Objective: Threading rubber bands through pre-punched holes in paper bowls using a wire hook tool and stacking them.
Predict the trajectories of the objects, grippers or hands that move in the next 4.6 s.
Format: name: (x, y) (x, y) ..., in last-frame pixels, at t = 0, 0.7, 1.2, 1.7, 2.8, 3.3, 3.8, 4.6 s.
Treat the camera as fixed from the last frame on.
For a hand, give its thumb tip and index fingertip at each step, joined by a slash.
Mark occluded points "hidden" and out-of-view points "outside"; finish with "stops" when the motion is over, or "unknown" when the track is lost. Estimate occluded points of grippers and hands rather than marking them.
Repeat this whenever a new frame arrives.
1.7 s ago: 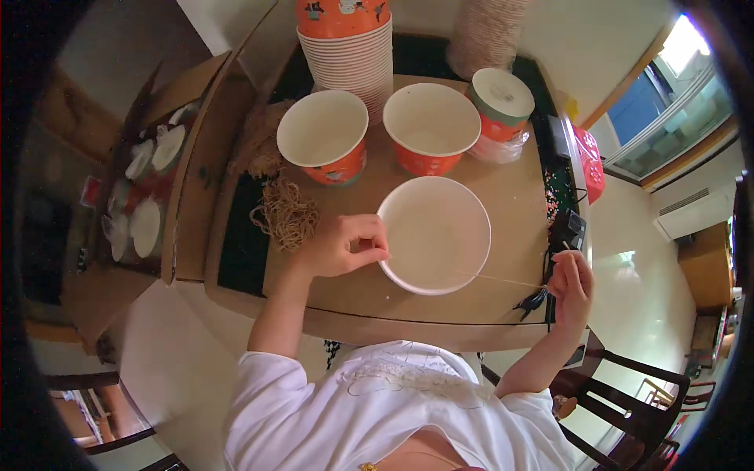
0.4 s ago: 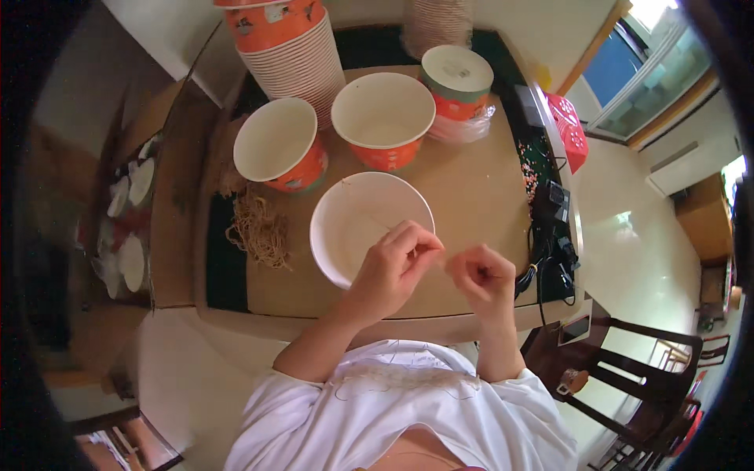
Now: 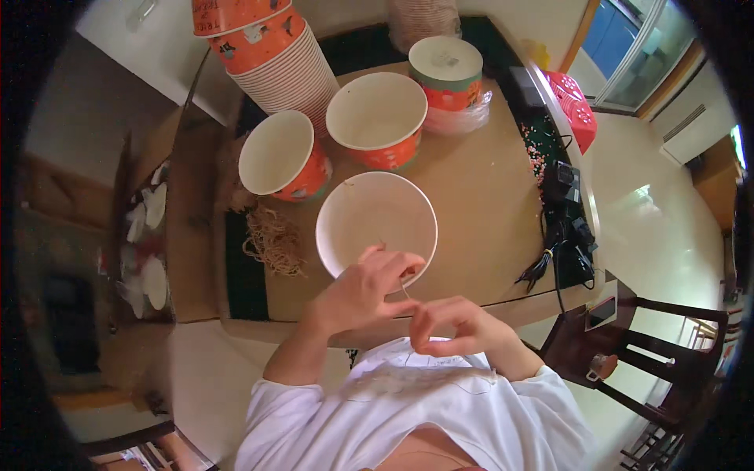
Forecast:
orange paper bowl: (377, 228) (381, 233) (381, 232) (380, 233) (406, 227) (384, 222) (384, 222) (372, 227)
tan string piece: (401, 286) (380, 249) (386, 248) (408, 262) (443, 254) (444, 231) (441, 235) (437, 238)
left hand: (408, 289)/(415, 261) (392, 282)/(397, 259) (406, 285)/(409, 261) (414, 271)/(422, 257) (388, 238)/(389, 220) (443, 248)/(437, 244) (440, 258)/(429, 253) (429, 231)/(430, 247)
right hand: (423, 349)/(425, 347) (415, 274)/(423, 270) (419, 277)/(428, 269) (434, 275)/(440, 268) (451, 236)/(449, 228) (453, 234)/(451, 225) (450, 224)/(446, 222) (445, 241)/(443, 236)

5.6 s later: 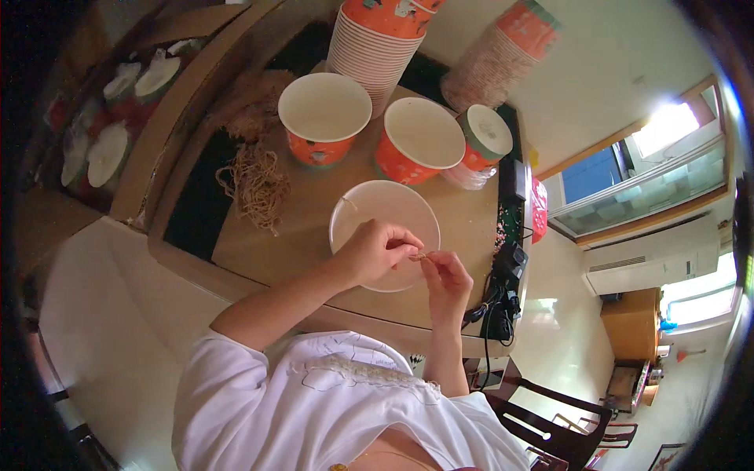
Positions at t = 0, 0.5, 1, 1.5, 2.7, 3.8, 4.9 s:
orange paper bowl: (385, 226) (385, 223) (384, 228) (382, 243) (392, 247) (387, 247) (418, 288)
left hand: (415, 252)/(418, 251) (411, 247)/(411, 244) (413, 245)/(413, 243) (415, 250)/(413, 248) (419, 257)/(414, 253) (346, 207)/(351, 191) (388, 234)/(389, 221)
right hand: (422, 261)/(426, 261) (418, 262)/(423, 258) (422, 261)/(423, 259) (422, 260)/(424, 258) (437, 261)/(441, 257) (436, 235)/(434, 226) (443, 277)/(431, 246)

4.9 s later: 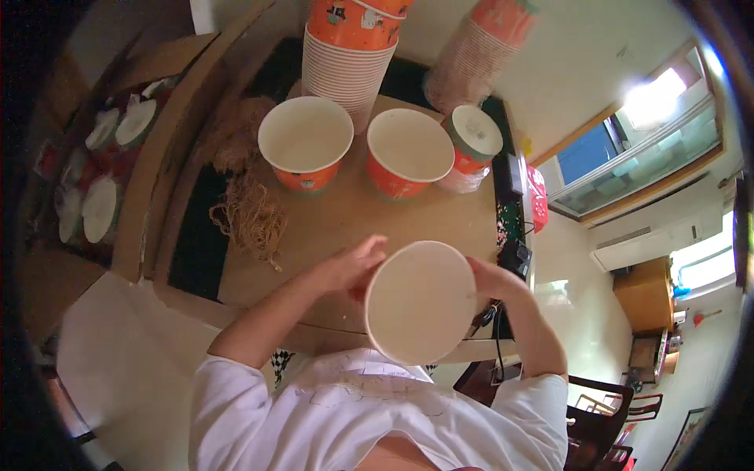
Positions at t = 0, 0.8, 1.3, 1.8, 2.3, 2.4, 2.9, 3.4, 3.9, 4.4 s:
orange paper bowl: (421, 303) (493, 117) (467, 131) (465, 141) stops
left hand: (382, 255)/(383, 238) (464, 107)/(493, 86) (455, 217)/(466, 203) (444, 216)/(448, 202) outside outside (317, 448)/(342, 446) (271, 290)/(263, 274) (325, 290)/(327, 275) (313, 288)/(319, 282)
right hand: (444, 289)/(428, 258) (504, 139)/(523, 121) (512, 153)/(515, 134) (470, 159)/(463, 136) (480, 161)/(473, 133) (467, 177)/(458, 159) (420, 257)/(411, 252) (435, 244)/(431, 238) (420, 285)/(416, 277) (447, 215)/(446, 207)

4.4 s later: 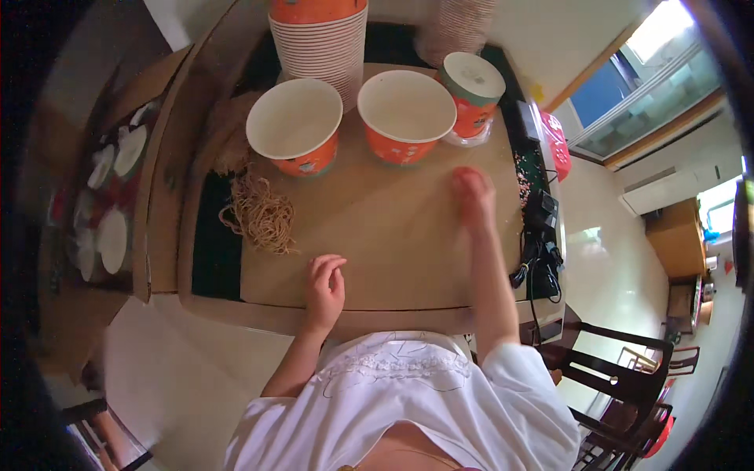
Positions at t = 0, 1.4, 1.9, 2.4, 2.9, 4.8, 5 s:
right hand: (466, 175)/(464, 166) (482, 169)/(485, 158) (471, 184)/(474, 163) (433, 157)/(429, 141) (517, 188)/(519, 186) (514, 221)/(517, 220) (512, 207)/(516, 205)

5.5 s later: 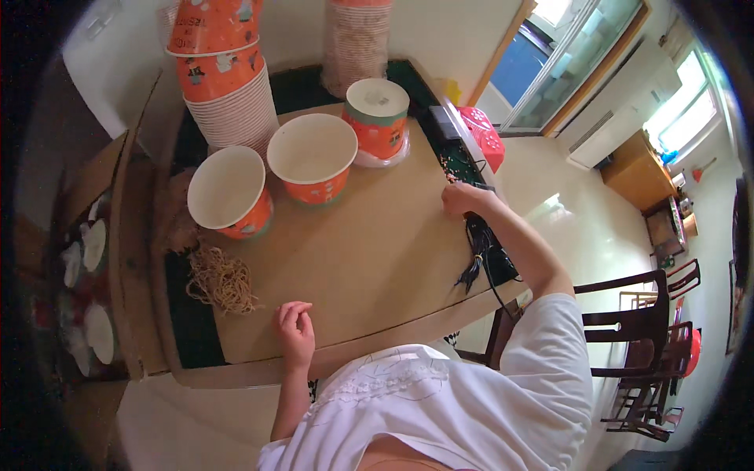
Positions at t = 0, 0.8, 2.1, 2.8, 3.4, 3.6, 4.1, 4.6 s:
small black device: (484, 198) (484, 198) (484, 198) (482, 197) (492, 185) (490, 188) (482, 195) (482, 198)
left hand: (304, 313)/(308, 308) (303, 314)/(308, 309) (487, 443)/(453, 442) (485, 461)/(526, 431) (446, 456)/(524, 461) (449, 459)/(528, 461) (436, 442)/(432, 434) (408, 436)/(427, 444)
right hand: (451, 208)/(453, 204) (474, 234)/(471, 208) (365, 225)/(359, 218) (472, 211)/(505, 176) (483, 199)/(513, 164) (480, 203)/(507, 167) (476, 209)/(500, 174) (473, 213)/(503, 177)

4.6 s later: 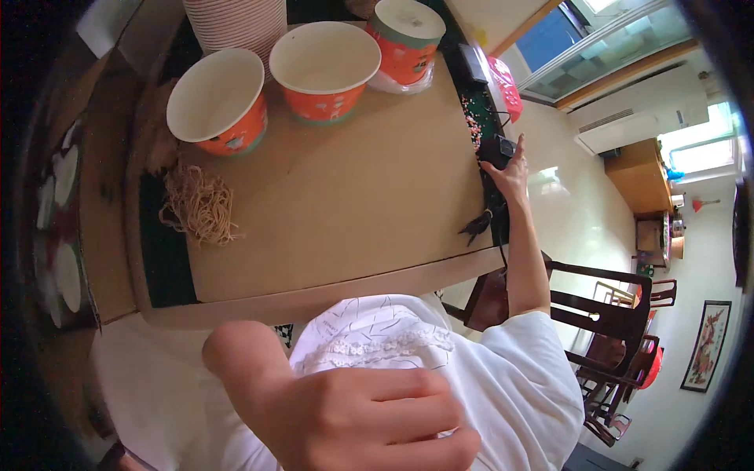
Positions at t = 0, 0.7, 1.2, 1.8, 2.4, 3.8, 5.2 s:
orange paper bowl: (324, 69) (325, 66) (341, 141) (344, 139) (344, 139) (343, 136) (320, 148)
tan string piece: hidden hidden hidden (167, 209) hidden (424, 207) (416, 218)
left hand: (465, 459)/(482, 463) outside (205, 262)/(201, 259) (150, 181)/(143, 176) (337, 283)/(353, 277) (360, 158)/(366, 142) (364, 171)/(369, 165)
right hand: (485, 164)/(524, 135) (357, 96)/(344, 79) (372, 218)/(363, 202) (363, 260)/(358, 255) (323, 293)/(302, 215) (403, 177)/(404, 176) (378, 183)/(377, 180)

